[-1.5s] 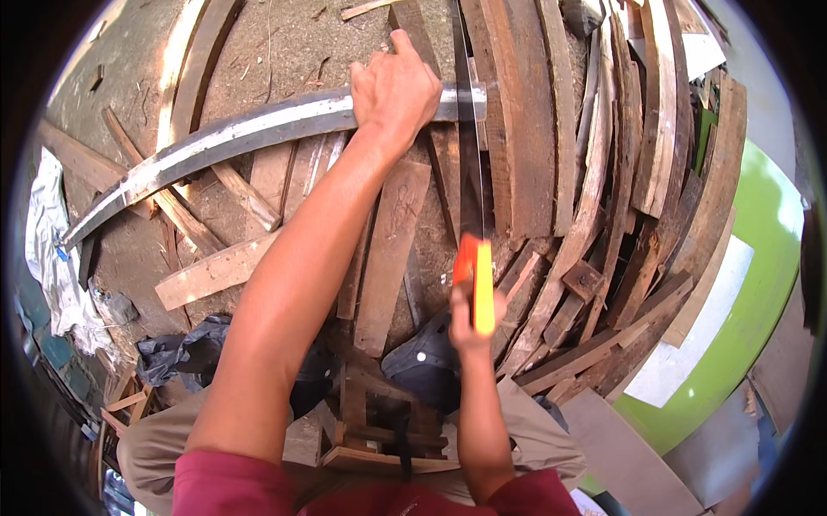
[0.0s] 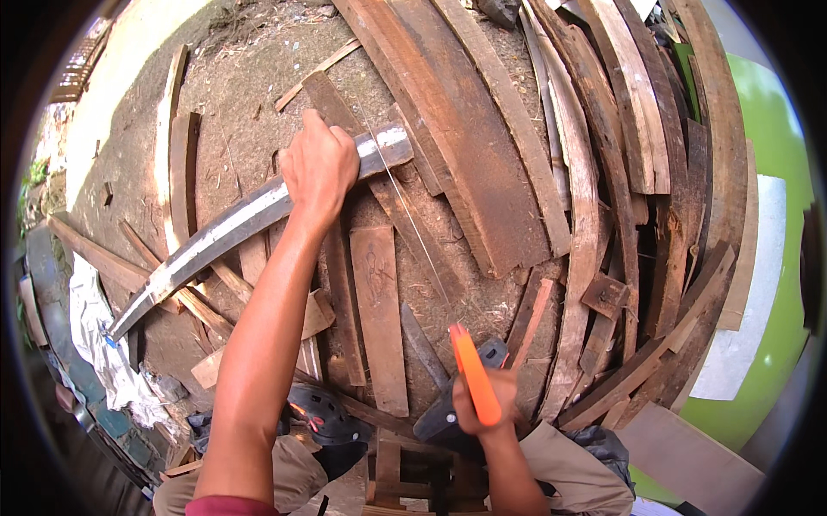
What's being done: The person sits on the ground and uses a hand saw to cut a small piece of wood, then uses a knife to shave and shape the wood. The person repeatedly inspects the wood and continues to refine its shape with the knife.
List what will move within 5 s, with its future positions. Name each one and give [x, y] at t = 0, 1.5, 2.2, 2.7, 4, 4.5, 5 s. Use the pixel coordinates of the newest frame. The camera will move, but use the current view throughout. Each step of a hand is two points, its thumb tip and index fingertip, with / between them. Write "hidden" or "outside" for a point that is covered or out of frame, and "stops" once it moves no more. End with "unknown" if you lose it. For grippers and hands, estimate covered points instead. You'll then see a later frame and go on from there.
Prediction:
long wooden plank with white painted stripe: [246, 217] [225, 234] [235, 225] [239, 220] [209, 263] [203, 363] [195, 507]
hand saw with orange handle: [442, 290] [420, 165] [440, 245] [429, 195] [552, 322] [550, 289] [539, 311]
left hand: [328, 128]/[316, 130] [336, 127]/[328, 126] [341, 125]/[331, 124] [336, 124]/[323, 124] [351, 184]/[343, 141] [292, 359]/[254, 266] outside/[249, 488]
right hand: [454, 385]/[452, 375] [430, 273]/[438, 292] [455, 349]/[457, 357] [445, 295]/[450, 309] [524, 400]/[533, 403] [537, 369]/[542, 363] [523, 376]/[535, 369]

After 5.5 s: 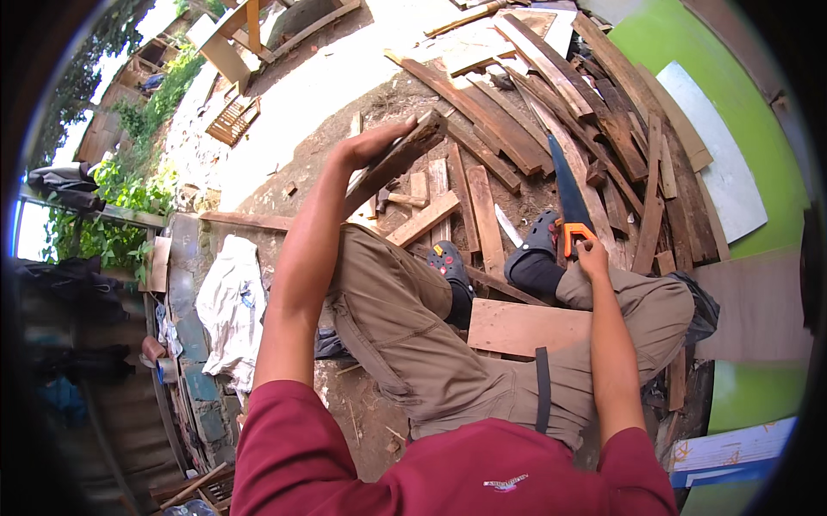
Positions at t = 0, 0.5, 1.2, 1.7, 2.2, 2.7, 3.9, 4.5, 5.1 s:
long wooden plank with white painted stripe: [385, 168] [377, 161] [373, 157] [354, 117] [176, 191] [136, 127] [292, 106] [313, 141] [351, 118]
long knife with wooden handle: [509, 228] [509, 228] [516, 235] [517, 244] [516, 253] [512, 239] [519, 236] [513, 128] [340, 52]
left hand: [414, 117]/[414, 139] [420, 145]/[407, 112] [405, 141]/[393, 124] [362, 130]/[355, 106] [110, 146]/[102, 138] unknown
right hand: [577, 243]/[582, 245] [633, 185]/[625, 185] [531, 238]/[535, 238] [536, 283]/[538, 281] [533, 283]/[535, 281] [521, 269]/[528, 261] [530, 266]/[540, 252] [526, 193]/[541, 182] [388, 174]/[396, 112]

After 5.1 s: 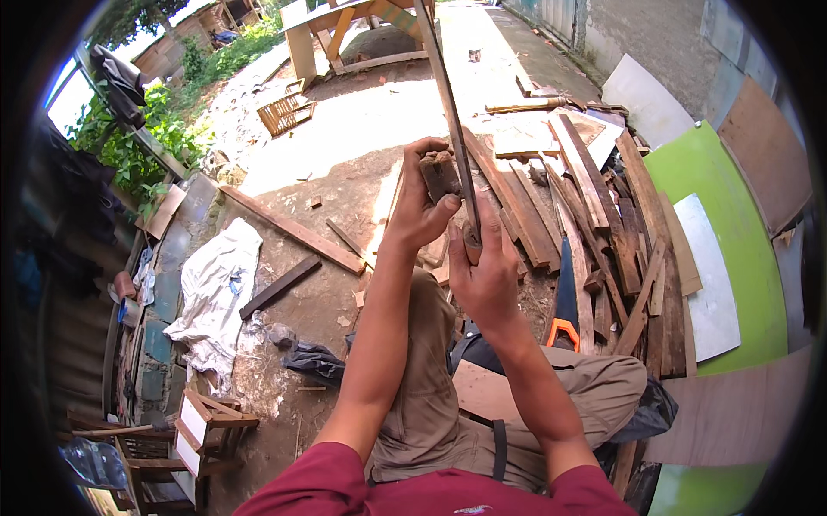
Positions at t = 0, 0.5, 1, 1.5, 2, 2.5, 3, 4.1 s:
long wooden plank with white painted stripe: [439, 174] [431, 180] [442, 174] [460, 212] [467, 181] [464, 146] [473, 145] [471, 148]
long knife with wooden handle: [452, 116] [418, 114] [442, 112] [480, 151] [485, 135] [506, 116] [503, 110] [486, 118]
left hand: [466, 195]/[436, 141] [458, 208]/[425, 128] [471, 207]/[423, 111] [478, 257]/[429, 171] [461, 204]/[445, 155] [457, 173]/[444, 125] [465, 169]/[453, 123] [467, 176]/[454, 128]
right hand: [454, 232]/[481, 187] [447, 239]/[470, 186] [454, 231]/[477, 182] [478, 266]/[499, 223] [485, 241]/[509, 197] [484, 224]/[500, 188] [498, 224]/[512, 190] [483, 231]/[491, 202]

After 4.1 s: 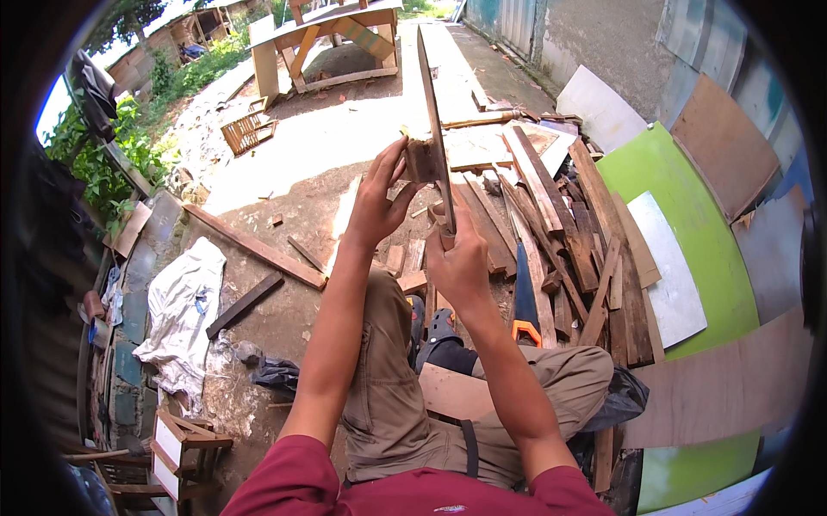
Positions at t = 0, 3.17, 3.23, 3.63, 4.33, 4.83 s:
long wooden plank with white painted stripe: [421, 157] [389, 215] [382, 221] [354, 231] [382, 218] [397, 219]
long knife with wooden handle: [434, 129] [387, 177] [374, 179] [309, 246] [399, 183] [417, 185]
left hand: [418, 183]/[406, 139] [394, 228]/[381, 183] [382, 239]/[369, 196] [325, 288]/[311, 249] [382, 248]/[369, 200] [393, 253]/[387, 205]
right hand: [434, 232]/[441, 206] [415, 267]/[420, 263] [404, 279]/[410, 273] [355, 333]/[359, 325] [407, 287]/[417, 278] [419, 290]/[429, 283]

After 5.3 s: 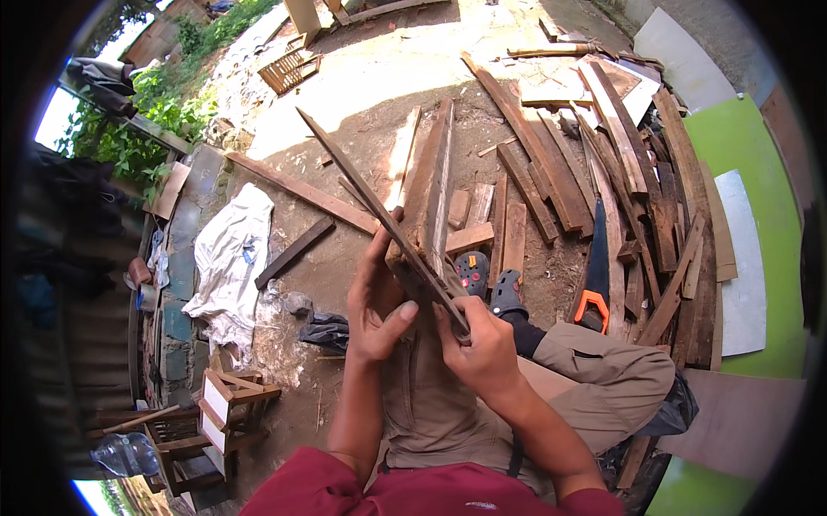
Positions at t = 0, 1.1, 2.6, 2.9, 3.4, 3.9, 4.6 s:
long wooden plank with white painted stripe: [428, 193] [362, 220] [373, 211] [363, 221] [372, 230] [378, 220] [378, 201]
long knife with wooden handle: [381, 215] [274, 305] [283, 231] [424, 160] [382, 190] [569, 245] hidden
claw hammer with wooden handle: [437, 212] [437, 212] [437, 212] [437, 212] [437, 212] [437, 212] [457, 212]
left hand: [414, 303]/[391, 219] [275, 313]/[316, 261] [275, 274]/[327, 251] [269, 274]/[322, 253] [283, 273]/[331, 254] [292, 267]/[323, 253] [308, 285]/[328, 275]
right hand: [442, 315]/[454, 307] [368, 352]/[368, 333] [344, 309]/[361, 252] [411, 216]/[433, 193] [390, 287]/[396, 261] [570, 281]/[588, 268] [452, 230]/[465, 224]

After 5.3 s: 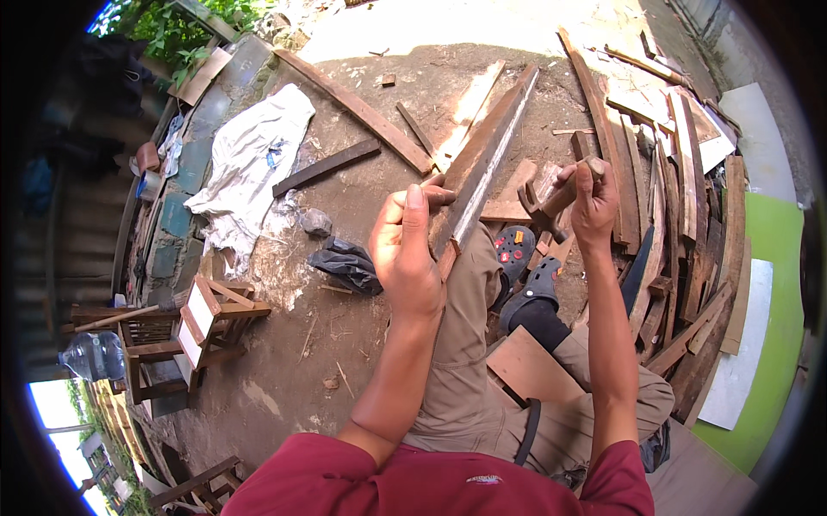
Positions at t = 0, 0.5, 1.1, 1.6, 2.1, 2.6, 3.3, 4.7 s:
long wooden plank with white painted stripe: [478, 168] [499, 166] [501, 153] [508, 159] [496, 169] [510, 166] [522, 159] [526, 168]
claw hammer with wooden handle: [558, 200] [621, 352] [598, 311] [582, 253] [586, 236] [597, 288] [587, 250] [587, 250]
left hand: [410, 190]/[443, 195] [420, 190]/[449, 198] [413, 190]/[445, 198] [425, 192]/[441, 206] [386, 198]/[419, 212] [384, 211]/[422, 206] [393, 218]/[425, 206] [403, 215]/[449, 201]
right hand: [581, 165]/[574, 163] [672, 201]/[638, 200] [712, 184]/[631, 157] [682, 207]/[638, 193] [655, 214]/[630, 214] [612, 264]/[590, 271] [588, 301]/[592, 304] [585, 291]/[584, 293]

